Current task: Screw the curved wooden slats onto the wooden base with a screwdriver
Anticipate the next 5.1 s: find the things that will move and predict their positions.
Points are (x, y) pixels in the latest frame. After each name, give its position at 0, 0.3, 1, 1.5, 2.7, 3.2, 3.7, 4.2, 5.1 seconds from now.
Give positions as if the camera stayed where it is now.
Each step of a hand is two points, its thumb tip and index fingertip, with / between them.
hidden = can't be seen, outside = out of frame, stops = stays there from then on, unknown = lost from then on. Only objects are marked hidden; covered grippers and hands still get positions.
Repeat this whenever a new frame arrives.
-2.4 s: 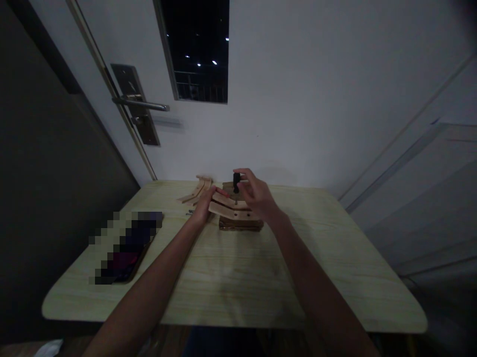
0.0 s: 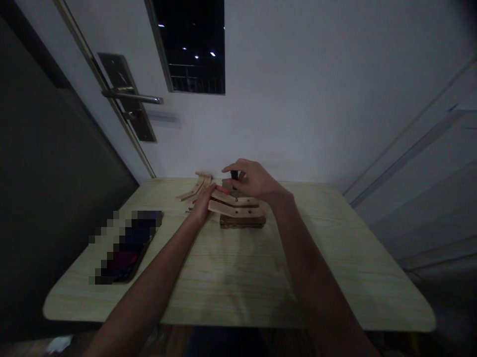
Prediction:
right hand: (232, 181)/(223, 174) (238, 182)/(223, 174) (235, 186)/(231, 186) (237, 188)/(226, 183) (229, 187)/(230, 184) (235, 180)/(227, 177) stops

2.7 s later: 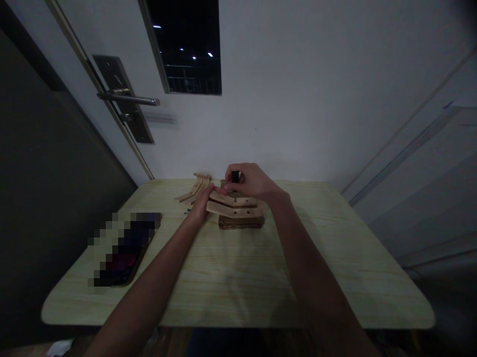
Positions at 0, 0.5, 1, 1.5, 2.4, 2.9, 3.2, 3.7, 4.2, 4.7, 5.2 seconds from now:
right hand: (227, 188)/(228, 184) (233, 181)/(225, 177) (228, 181)/(223, 177) (232, 179)/(224, 174) (229, 178)/(224, 177) (227, 179)/(235, 178) (234, 184)/(226, 182) (237, 183)/(232, 179) (231, 184)/(235, 178) (242, 179)/(232, 175) (233, 181)/(228, 177)

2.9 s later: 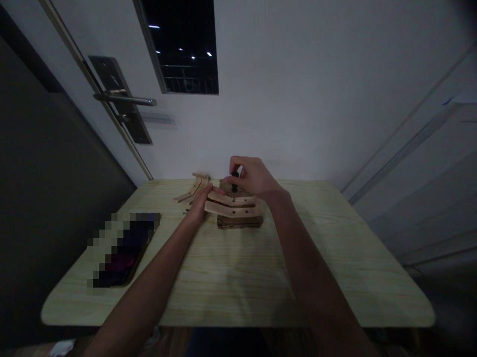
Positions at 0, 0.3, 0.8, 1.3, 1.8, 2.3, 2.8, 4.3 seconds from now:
right hand: (224, 179)/(232, 178) (232, 184)/(224, 182) (234, 182)/(230, 179) (229, 183)/(233, 178) (239, 179)/(229, 175) (230, 181)/(225, 177) stops

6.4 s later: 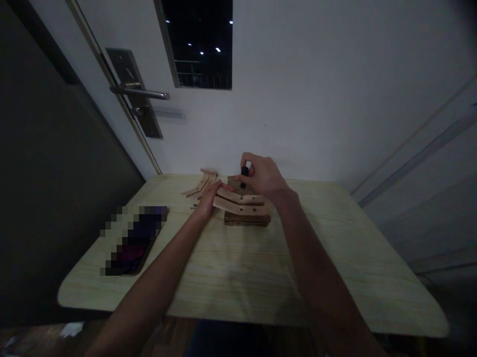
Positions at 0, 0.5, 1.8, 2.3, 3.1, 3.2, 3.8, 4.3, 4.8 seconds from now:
right hand: (237, 178)/(239, 171) (242, 180)/(227, 172) (238, 178)/(235, 176) (241, 176)/(239, 172) (232, 174)/(243, 173) (232, 174)/(241, 171) (244, 174)/(237, 170) (233, 177)/(241, 174) (239, 181)/(235, 171)

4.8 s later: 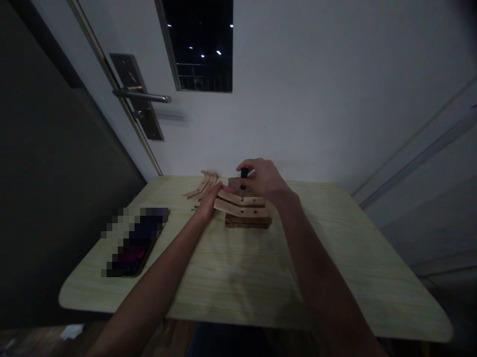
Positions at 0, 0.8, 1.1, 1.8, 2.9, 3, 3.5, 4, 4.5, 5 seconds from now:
small black screwdriver: (244, 179) (245, 181) (244, 181) (242, 182) (234, 177) (234, 177) (231, 177) (239, 179) stops
right hand: (240, 182)/(236, 173) (240, 182)/(245, 177) (237, 184)/(241, 176) (241, 180)/(235, 175) (230, 178)/(225, 174) (231, 177)/(224, 172) (230, 179)/(224, 172) (232, 178)/(235, 173) (231, 179)/(235, 179) (240, 172)/(235, 171)

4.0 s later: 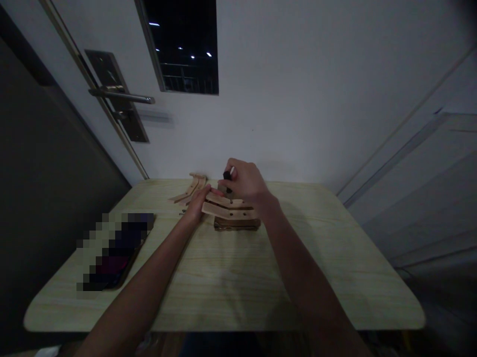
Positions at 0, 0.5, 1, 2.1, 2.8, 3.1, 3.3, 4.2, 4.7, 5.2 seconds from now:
right hand: (221, 181)/(223, 176) (220, 181)/(224, 182) (228, 175)/(223, 174) (215, 174)/(218, 174) (221, 178)/(217, 173) (230, 178)/(218, 169) (225, 178)/(217, 170) (223, 179)/(218, 169) (228, 174)/(231, 170) (235, 178)/(223, 172)

